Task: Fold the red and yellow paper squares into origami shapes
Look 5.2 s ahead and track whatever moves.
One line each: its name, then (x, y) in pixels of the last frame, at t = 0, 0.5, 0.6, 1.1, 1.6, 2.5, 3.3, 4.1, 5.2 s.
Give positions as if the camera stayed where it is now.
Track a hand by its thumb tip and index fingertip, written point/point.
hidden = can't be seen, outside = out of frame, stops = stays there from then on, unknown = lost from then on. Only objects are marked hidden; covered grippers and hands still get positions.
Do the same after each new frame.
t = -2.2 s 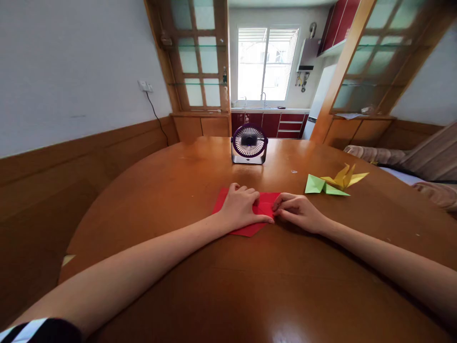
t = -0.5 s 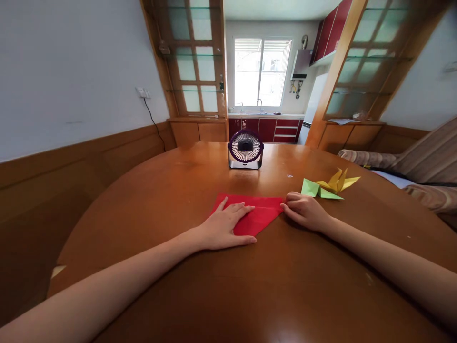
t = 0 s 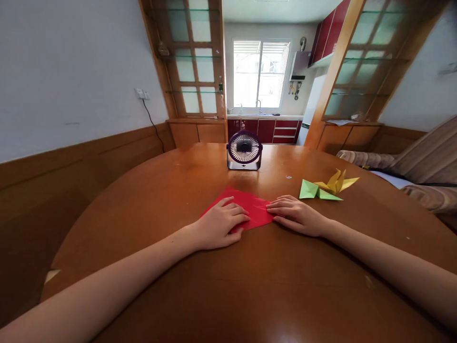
red origami paper: (244, 209) (248, 209) (249, 211) (247, 210) (251, 218) (251, 229) (251, 228) (250, 232) (249, 232)
left hand: (240, 229)/(252, 223) (243, 219)/(246, 215) (243, 219)/(249, 214) (239, 213)/(242, 207) (238, 221)/(247, 214) (242, 223)/(246, 219) (241, 224)/(254, 216) (243, 232)/(250, 223) (242, 230)/(255, 224)
right hand: (277, 221)/(265, 214) (272, 232)/(257, 226) (272, 221)/(258, 213) (268, 222)/(260, 221) (269, 204)/(269, 207) (263, 208)/(264, 197) (265, 212)/(261, 201) (272, 224)/(256, 213) (270, 231)/(254, 221)

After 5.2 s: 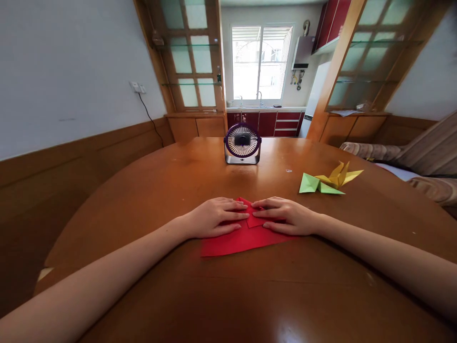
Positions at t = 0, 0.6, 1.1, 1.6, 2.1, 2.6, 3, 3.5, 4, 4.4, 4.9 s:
left hand: (239, 227)/(252, 220) (238, 227)/(251, 219) (239, 226)/(249, 214) (239, 219)/(241, 202) (241, 227)/(250, 208) (242, 224)/(245, 200) (241, 225)/(250, 202) (237, 226)/(251, 221) stops
right hand: (268, 227)/(252, 217) (270, 236)/(250, 228) stops

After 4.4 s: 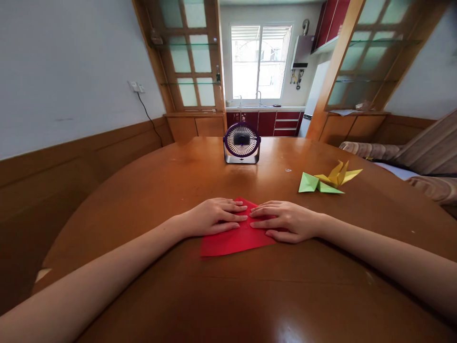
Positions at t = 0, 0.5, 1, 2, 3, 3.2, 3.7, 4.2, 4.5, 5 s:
left hand: (236, 226)/(250, 221) (237, 225)/(249, 222) (242, 221)/(246, 224) (242, 222)/(242, 228) (242, 223)/(248, 223) (240, 225)/(248, 222) (242, 221)/(248, 219) (229, 228)/(242, 193) (221, 231)/(234, 190) unknown
right hand: (270, 236)/(250, 228) (266, 225)/(250, 214) (264, 227)/(251, 215) (282, 225)/(276, 225) (276, 223)/(264, 222) (261, 222)/(254, 224) (259, 232)/(244, 231) stops

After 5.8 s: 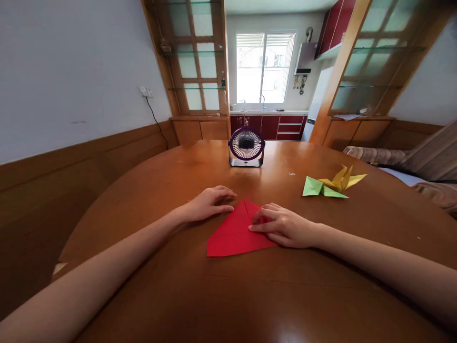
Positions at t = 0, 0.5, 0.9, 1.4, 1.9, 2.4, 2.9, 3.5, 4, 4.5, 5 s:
left hand: (234, 208)/(238, 198) (234, 219)/(238, 204) (230, 220)/(237, 203) (244, 214)/(243, 195) (231, 203)/(238, 190) (245, 218)/(250, 205) (247, 220)/(251, 201) (241, 220)/(248, 202) (242, 226)/(257, 215) stops
right hand: (265, 233)/(248, 232) (265, 233)/(249, 232) (265, 234)/(249, 232) (265, 234)/(249, 233) (265, 234)/(249, 233) (266, 236)/(250, 235) (267, 236)/(250, 236) (272, 228)/(258, 228) (271, 227)/(260, 226) (293, 233)/(283, 235) (295, 224)/(288, 228)

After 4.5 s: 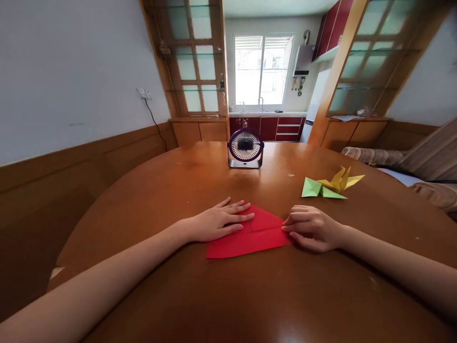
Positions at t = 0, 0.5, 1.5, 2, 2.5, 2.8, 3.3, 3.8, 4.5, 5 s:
red origami paper: (248, 232) (250, 233) (247, 217) stops
left hand: (241, 227)/(255, 217) (242, 227)/(256, 217) (239, 211)/(236, 211) (248, 224)/(238, 210) (253, 225)/(239, 212) (254, 236)/(246, 214) (262, 251)/(252, 227) (260, 254)/(252, 226) (231, 219)/(224, 201) (219, 211)/(214, 198)
right hand: (292, 235)/(283, 236) (294, 225)/(288, 230) (259, 218)/(249, 219) (259, 217)/(249, 219) (259, 218)/(249, 219) (259, 218)/(249, 220) (259, 218)/(251, 221) (259, 219)/(249, 221) stops

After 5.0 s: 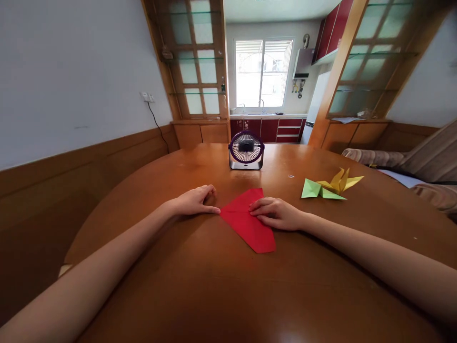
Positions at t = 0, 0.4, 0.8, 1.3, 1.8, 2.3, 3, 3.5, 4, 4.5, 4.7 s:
left hand: (220, 212)/(215, 199) (224, 199)/(218, 198) (229, 209)/(221, 199) (227, 203)/(220, 200) (240, 202)/(228, 199) (250, 195)/(238, 189) (248, 181)/(243, 183) (233, 189)/(231, 191) (233, 212)/(235, 211) (235, 229)/(241, 214) (237, 235)/(241, 215)

